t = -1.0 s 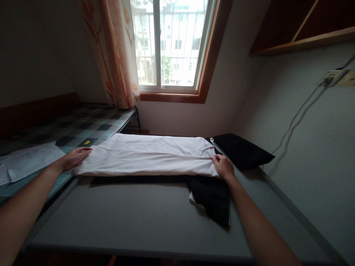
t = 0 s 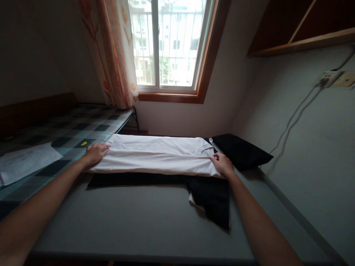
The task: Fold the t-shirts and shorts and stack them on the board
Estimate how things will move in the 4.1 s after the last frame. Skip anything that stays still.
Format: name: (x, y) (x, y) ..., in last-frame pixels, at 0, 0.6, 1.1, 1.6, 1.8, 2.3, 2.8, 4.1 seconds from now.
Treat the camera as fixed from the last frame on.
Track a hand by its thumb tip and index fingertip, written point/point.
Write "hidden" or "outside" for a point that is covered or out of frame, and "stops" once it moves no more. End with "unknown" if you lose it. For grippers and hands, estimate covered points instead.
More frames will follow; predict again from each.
right hand: (210, 157)/(212, 158) (211, 157)/(214, 157) (218, 164)/(222, 171) (217, 165)/(220, 169) (216, 163)/(218, 166) (184, 170)/(183, 162) (193, 165)/(193, 158) (214, 162)/(217, 167)

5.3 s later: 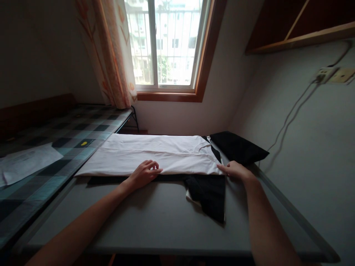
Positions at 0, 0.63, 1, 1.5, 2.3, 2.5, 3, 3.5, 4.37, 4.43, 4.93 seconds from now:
white t-shirt: (154, 155) (154, 155) (154, 154) (156, 154) (154, 156) (154, 163) (154, 165) (154, 165) (153, 169) stops
left hand: (156, 172)/(162, 172) (156, 172)/(163, 170) (141, 169)/(151, 166) (81, 169)/(94, 163) (58, 167)/(66, 170) (61, 181)/(64, 186) (112, 161)/(117, 163) (148, 156)/(151, 158) stops
right hand: (216, 165)/(225, 173) (214, 163)/(217, 157) (215, 161)/(214, 157) (213, 161)/(210, 159) (224, 168)/(220, 165) (224, 181)/(221, 176) (209, 169)/(210, 171) (198, 152)/(198, 153) unknown

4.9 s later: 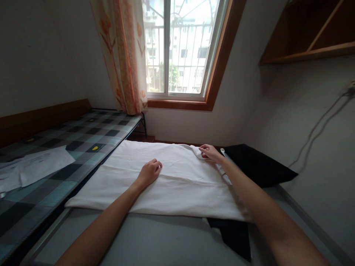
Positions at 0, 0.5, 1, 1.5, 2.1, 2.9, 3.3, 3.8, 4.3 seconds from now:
left hand: (159, 167)/(162, 169) (159, 168)/(162, 169) (159, 167)/(162, 169) (159, 168)/(162, 169) (158, 168)/(162, 169) (157, 167)/(161, 165) (168, 151)/(169, 142) (174, 149)/(171, 139) (175, 148)/(174, 150)
right hand: (198, 148)/(199, 149) (191, 138)/(192, 137) (202, 159)/(202, 160) (202, 153)/(200, 153) (208, 153)/(207, 150) (208, 152)/(208, 152) (207, 155)/(205, 154) (201, 161)/(200, 149) (202, 157)/(202, 159)

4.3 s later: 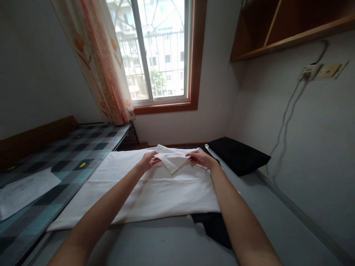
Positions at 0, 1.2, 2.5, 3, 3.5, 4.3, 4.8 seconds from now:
left hand: (160, 152)/(160, 154) (163, 152)/(164, 147) (162, 160)/(161, 151) (163, 160)/(164, 156) stops

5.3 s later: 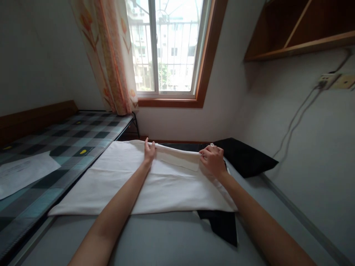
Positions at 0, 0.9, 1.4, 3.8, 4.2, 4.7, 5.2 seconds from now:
left hand: (153, 143)/(149, 138) (132, 141)/(130, 142) (117, 139)/(113, 137) (83, 169)/(78, 167) (145, 175)/(144, 170) (180, 174)/(179, 172) (173, 172)/(175, 173)
right hand: (202, 154)/(199, 154) (208, 162)/(205, 163) (209, 163)/(206, 164) (217, 169)/(215, 168) (217, 167)/(217, 165) (215, 165)/(216, 165) (216, 168)/(217, 166)

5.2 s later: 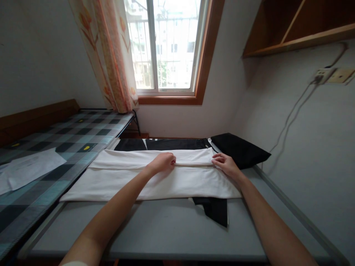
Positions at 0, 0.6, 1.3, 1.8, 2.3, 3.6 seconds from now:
left hand: (171, 164)/(174, 166) (167, 165)/(170, 165) (124, 166)/(127, 165) (85, 169)/(89, 168) (95, 175)/(95, 172) (199, 164)/(199, 164)
right hand: (211, 161)/(213, 159) (212, 161)/(213, 160) (212, 164)/(212, 162) (212, 163)/(213, 162) (212, 164)/(213, 164) (213, 168)/(216, 170)

